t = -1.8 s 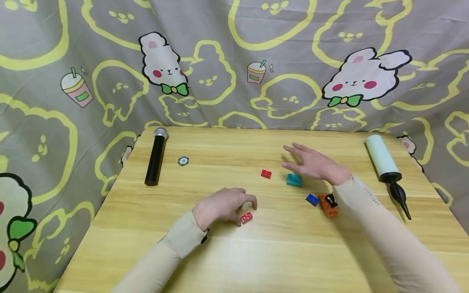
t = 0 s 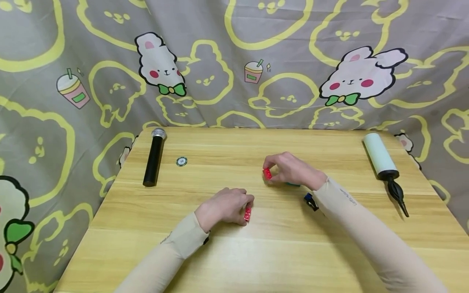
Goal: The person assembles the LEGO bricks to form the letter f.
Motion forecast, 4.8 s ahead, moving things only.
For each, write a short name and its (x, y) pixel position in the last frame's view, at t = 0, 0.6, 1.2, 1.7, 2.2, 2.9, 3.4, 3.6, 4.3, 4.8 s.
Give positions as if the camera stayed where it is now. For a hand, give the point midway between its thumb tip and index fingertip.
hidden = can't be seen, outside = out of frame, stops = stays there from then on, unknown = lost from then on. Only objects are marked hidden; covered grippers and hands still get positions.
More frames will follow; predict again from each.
red LEGO brick: (267, 173) (267, 190) (252, 208) stops
orange LEGO plate: (326, 204) (326, 204) (326, 204) (326, 204) (326, 204) (326, 204) (326, 204) (326, 204) (326, 200) (331, 189)
right hand: (269, 179) (267, 195) (252, 215) (249, 213) (248, 212) (261, 203) (297, 180) (304, 183) (330, 210) (336, 194)

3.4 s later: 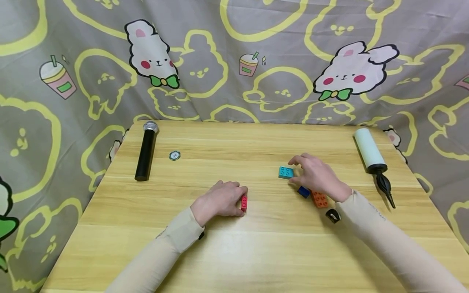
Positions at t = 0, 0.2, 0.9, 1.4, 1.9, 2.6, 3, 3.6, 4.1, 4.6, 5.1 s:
orange LEGO plate: (320, 199) (320, 199) (319, 193) (324, 182) (263, 197) (247, 199) stops
right hand: (291, 174) (298, 177) (322, 203) (328, 188) (268, 201) (250, 202) (249, 201) (248, 203) (253, 203) (304, 187) (307, 193)

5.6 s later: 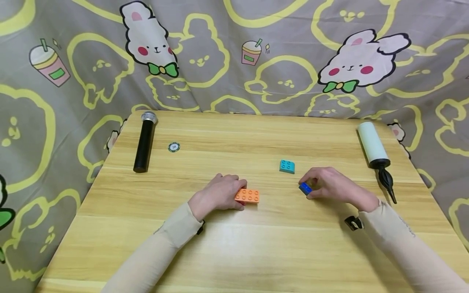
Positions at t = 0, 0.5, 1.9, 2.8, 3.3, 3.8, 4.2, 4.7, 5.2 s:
dark blue LEGO brick: (306, 188) (300, 185) (244, 191) stops
right hand: (305, 192) (301, 188) (245, 196) (245, 196) (245, 196) (246, 196) (255, 183) (290, 167) (291, 167)

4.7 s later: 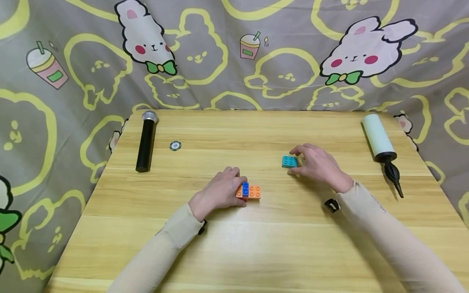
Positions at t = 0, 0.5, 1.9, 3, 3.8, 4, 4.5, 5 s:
red LEGO brick: hidden hidden hidden hidden (249, 201) (251, 204) (256, 205) (260, 201)
red LEGO brick: hidden hidden hidden hidden (248, 195) (250, 199) (255, 201) (260, 193)
orange LEGO plate: (251, 192) (251, 192) (240, 193) (240, 193) (250, 185) (249, 187) (253, 188) (260, 187)
dark blue LEGO brick: (245, 190) (245, 189) hidden hidden (246, 183) (247, 184) (254, 183) (259, 180)
teal square LEGO brick: (289, 162) (290, 161) (252, 187) (251, 187) (250, 173) (247, 174) (254, 175) (259, 175)
left hand: (247, 196) (247, 195) (247, 196) (248, 195) (251, 190) (254, 193) (256, 195) (247, 184)
right hand: (292, 164) (293, 163) (254, 190) (253, 191) (253, 188) (251, 192) (252, 188) (256, 188)

